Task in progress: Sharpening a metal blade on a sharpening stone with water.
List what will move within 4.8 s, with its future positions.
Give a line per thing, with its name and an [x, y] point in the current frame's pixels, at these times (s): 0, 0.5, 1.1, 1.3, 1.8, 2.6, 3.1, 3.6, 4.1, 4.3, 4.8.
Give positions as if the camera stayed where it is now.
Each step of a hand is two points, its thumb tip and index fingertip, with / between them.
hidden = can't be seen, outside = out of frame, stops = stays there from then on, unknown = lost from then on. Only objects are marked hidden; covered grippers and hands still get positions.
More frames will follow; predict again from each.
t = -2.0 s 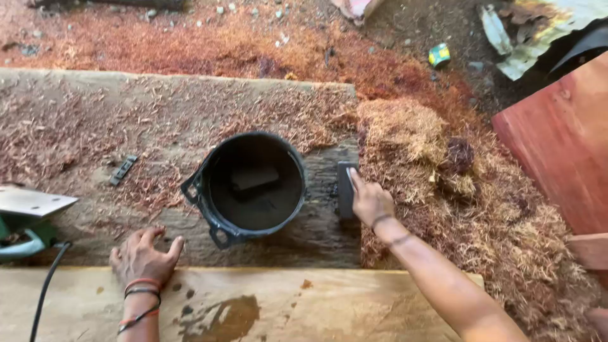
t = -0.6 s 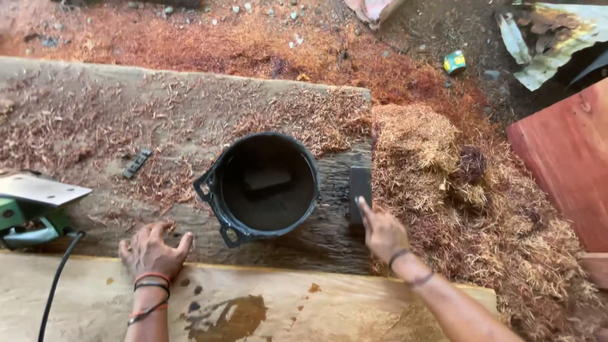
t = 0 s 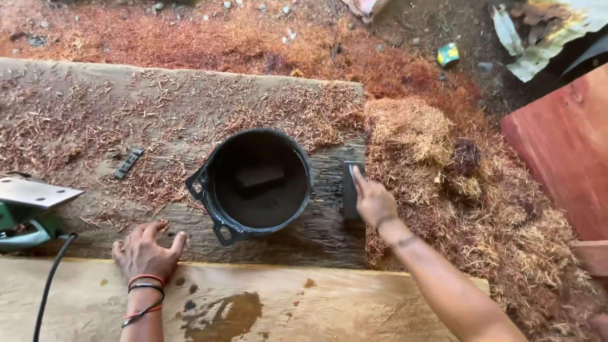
slotted metal planer blade: [354, 178] [356, 206] [358, 172] [360, 181] [357, 173] [393, 158] [393, 235] [390, 239] [388, 238] [387, 238] [378, 190]
right hand: [359, 188]/[355, 172] [361, 208]/[354, 189] [361, 181]/[359, 164] [363, 194]/[360, 176] [362, 180]/[358, 164] [399, 162]/[385, 155] [401, 245]/[368, 226] [399, 251]/[365, 229] [397, 250]/[365, 230] [395, 247]/[367, 231] [382, 196]/[371, 183]

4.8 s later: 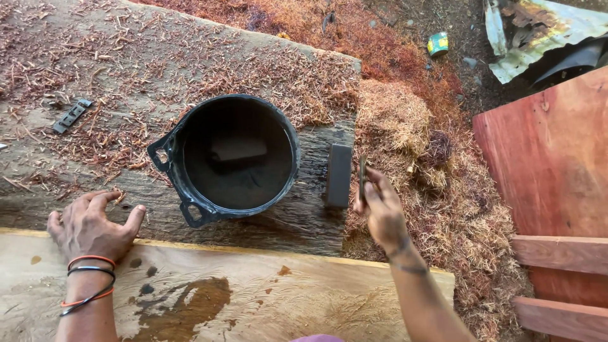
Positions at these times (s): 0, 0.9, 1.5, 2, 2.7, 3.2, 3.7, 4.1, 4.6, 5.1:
slotted metal planer blade: [362, 181] [338, 190] [336, 161] [340, 195] [338, 192] [334, 159] [335, 180] [337, 188] [332, 155] [336, 164]
left hand: [141, 209]/[115, 199] [117, 200]/[104, 197] [246, 176]/[239, 178] [338, 188]/[340, 169] [242, 191]/[245, 174] [210, 204]/[208, 187] [115, 201]/[108, 196] [128, 205]/[116, 197] [132, 205]/[116, 193] [131, 205]/[107, 186]
right hand: [366, 188]/[355, 173] [345, 200]/[338, 184] [341, 171]/[338, 157] [346, 191]/[342, 171] [343, 200]/[337, 183] [338, 167]/[336, 153] [340, 189]/[335, 172] [339, 199]/[336, 181] [337, 164]/[335, 153] [336, 175]/[334, 160]

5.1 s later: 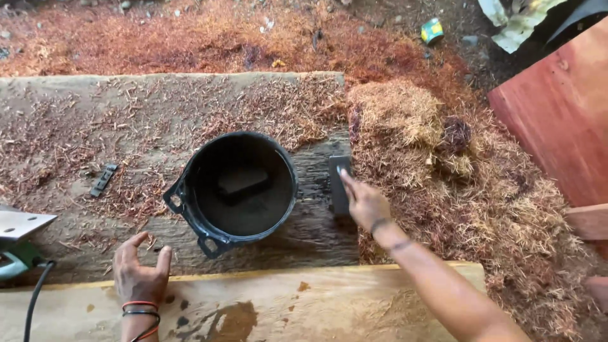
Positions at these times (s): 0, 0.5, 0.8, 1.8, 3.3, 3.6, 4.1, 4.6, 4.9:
slotted metal planer blade: [343, 178] [344, 189] [344, 200] [342, 162] [327, 262] [330, 248] [350, 198] [351, 189] [352, 183]
left hand: [166, 251]/[144, 238] [169, 255]/[150, 242] [168, 253]/[148, 239] [157, 256]/[136, 242] [314, 271]/[328, 261] [318, 254]/[326, 238] [267, 204]/[256, 198] [354, 194]/[355, 189] [331, 202]/[329, 183]
right hand: [345, 187]/[340, 174] [352, 197]/[345, 185] [349, 206]/[343, 191] [347, 168]/[342, 156] [339, 299]/[330, 251] [340, 278]/[333, 237] [343, 215]/[355, 189] [347, 213]/[357, 198] [344, 200]/[353, 183]

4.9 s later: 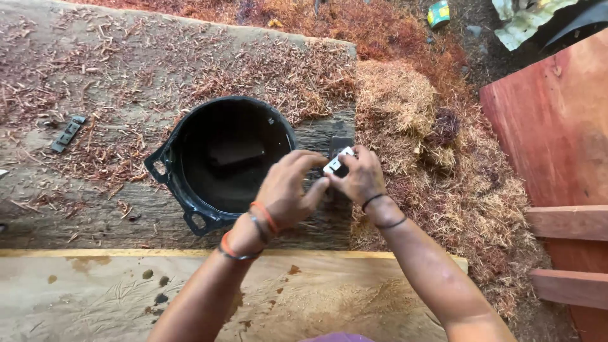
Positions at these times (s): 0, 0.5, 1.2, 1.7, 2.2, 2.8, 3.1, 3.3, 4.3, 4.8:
slotted metal planer blade: [339, 161] [334, 172] [339, 163] [342, 172] [338, 176] [336, 162] [335, 171] [335, 172] [340, 159] [344, 166]
left hand: [325, 181]/[324, 161] [229, 194]/[239, 170] [206, 209]/[204, 197] [109, 233]/[104, 229] [114, 233]/[104, 226] [125, 232]/[113, 227] [126, 229]/[114, 224] [126, 228]/[113, 223] [131, 227]/[116, 224] [131, 227]/[118, 223]
right hand: [329, 177]/[340, 162] [324, 186]/[338, 169] [324, 177]/[342, 161] [330, 188]/[344, 171] [328, 186]/[341, 172] [322, 178]/[338, 162] [322, 192]/[335, 176] [323, 186]/[336, 171] [328, 178]/[342, 162] [334, 182]/[348, 166]

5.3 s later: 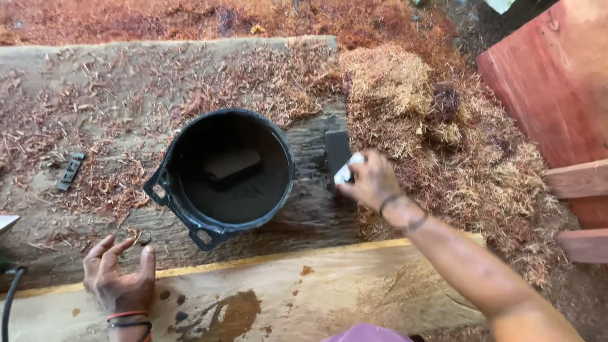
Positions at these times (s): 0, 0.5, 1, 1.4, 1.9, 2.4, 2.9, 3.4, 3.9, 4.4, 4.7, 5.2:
slotted metal planer blade: [348, 169] [347, 148] [336, 180] [335, 187] [330, 156] [336, 175] [344, 162] [348, 147] [339, 183] [334, 162] [332, 177] [339, 155]
right hand: [338, 188]/[348, 171] [338, 164]/[353, 148] [326, 193]/[339, 174] [325, 207]/[335, 184] [320, 177]/[332, 158] [327, 188]/[339, 170] [333, 188]/[346, 169] [336, 163]/[352, 149] [330, 198]/[341, 176] [323, 185]/[336, 165] [323, 199]/[334, 179] [328, 174]/[343, 157]

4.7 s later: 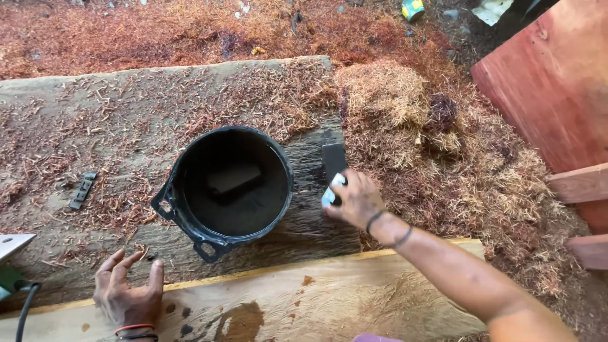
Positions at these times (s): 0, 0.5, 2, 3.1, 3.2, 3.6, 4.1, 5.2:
slotted metal planer blade: [333, 190] [338, 169] [344, 264] [339, 278] [338, 278] [333, 280] [337, 287] [340, 171]
left hand: [157, 264]/[141, 260] [155, 264]/[138, 260] [324, 290]/[323, 254] [323, 296]/[336, 281] [323, 297]/[337, 281] [326, 294]/[333, 272] [331, 292]/[326, 264] [262, 213]/[239, 194]
right hand: [325, 212]/[335, 193] [328, 188]/[342, 171] [395, 251]/[333, 245] [386, 260]/[318, 257] [385, 261]/[312, 255] [379, 266]/[309, 257] [375, 279]/[319, 267] [344, 163]/[341, 166]

